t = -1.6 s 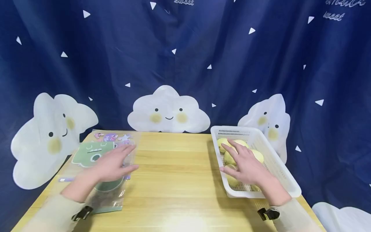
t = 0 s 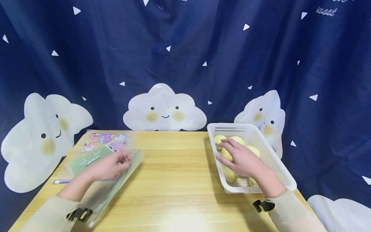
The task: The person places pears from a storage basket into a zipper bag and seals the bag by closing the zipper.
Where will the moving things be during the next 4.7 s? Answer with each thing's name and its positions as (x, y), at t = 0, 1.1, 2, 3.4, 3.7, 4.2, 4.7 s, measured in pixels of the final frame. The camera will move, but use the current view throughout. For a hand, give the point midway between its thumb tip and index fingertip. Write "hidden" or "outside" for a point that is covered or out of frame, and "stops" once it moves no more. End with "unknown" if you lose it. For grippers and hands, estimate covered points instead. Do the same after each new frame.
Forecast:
clear zipper bag with green dinosaur print: (104, 177) (172, 153) (180, 148) (171, 149) stops
left hand: (129, 165) (180, 124) (160, 120) (171, 119) stops
right hand: (217, 152) (185, 139) (209, 130) (219, 140) (229, 153) (240, 167) (241, 170)

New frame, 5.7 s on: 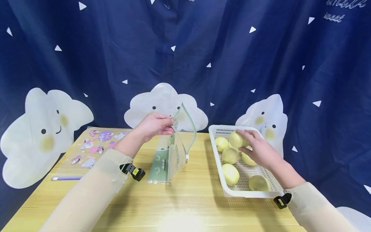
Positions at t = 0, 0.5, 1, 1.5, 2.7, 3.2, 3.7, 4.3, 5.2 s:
clear zipper bag with green dinosaur print: (172, 150) (171, 150) (171, 149) (171, 149) (172, 144) (167, 142) stops
yellow pear: (237, 140) (218, 125) (209, 124) (200, 117) (177, 140) (174, 139) (172, 140) stops
left hand: (173, 121) (173, 120) (172, 120) (173, 119) (172, 108) (168, 106) stops
right hand: (238, 140) (219, 124) (209, 124) (199, 116) (201, 121) (228, 121) (233, 134) (245, 147) (248, 159)

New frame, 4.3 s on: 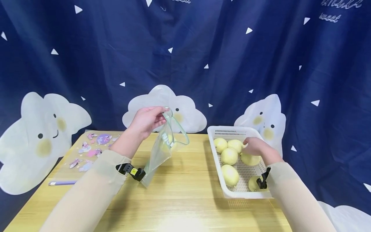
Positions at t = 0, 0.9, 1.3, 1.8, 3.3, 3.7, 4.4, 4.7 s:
clear zipper bag with green dinosaur print: (163, 145) (163, 145) (163, 145) (164, 145) (166, 145) (164, 138) (178, 141) (181, 139)
yellow pear: (168, 142) (168, 143) (168, 143) (168, 143) (169, 143) (160, 143) (174, 151) (178, 160)
yellow pear: (250, 157) (249, 161) (244, 146) (233, 129) (182, 132) (177, 136) (181, 146) (175, 149)
right hand: (244, 148) (247, 160) (245, 145) (235, 127) (184, 130) (181, 136) (194, 122) (201, 116)

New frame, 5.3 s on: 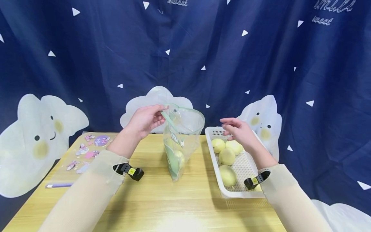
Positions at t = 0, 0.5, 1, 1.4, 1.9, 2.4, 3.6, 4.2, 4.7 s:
yellow pear: (255, 185) (255, 185) (255, 185) (255, 185) (252, 185) (243, 158) (194, 112) (184, 123) (181, 153)
right hand: (221, 124) (235, 147) (248, 172) (249, 178) (250, 187) (240, 159) (192, 115) (179, 121) (212, 110)

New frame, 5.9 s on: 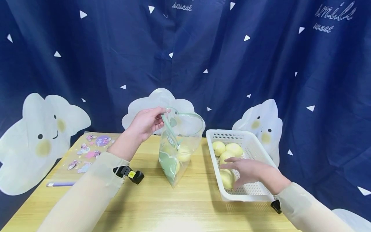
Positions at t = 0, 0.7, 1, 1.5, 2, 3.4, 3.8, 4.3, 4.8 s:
yellow pear: (227, 179) (229, 180) (233, 178) (231, 140) (216, 117) (187, 130) (183, 156) stops
right hand: (227, 179) (228, 184) (232, 181) (229, 145) (216, 124) (187, 135) (204, 127) (200, 148) (179, 161)

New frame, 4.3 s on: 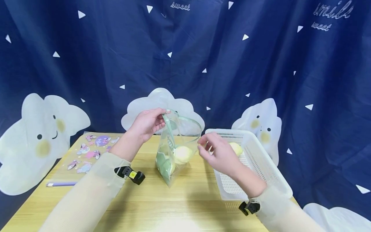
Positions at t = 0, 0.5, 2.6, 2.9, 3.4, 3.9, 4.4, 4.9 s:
clear zipper bag with green dinosaur print: (176, 147) (175, 147) (178, 155) stops
left hand: (166, 112) (166, 111) (147, 119) (160, 126) (158, 124) (139, 120) (145, 128) (139, 121)
right hand: (199, 147) (177, 160) (209, 129) (208, 130) (211, 129) (224, 122) (219, 130) (226, 128)

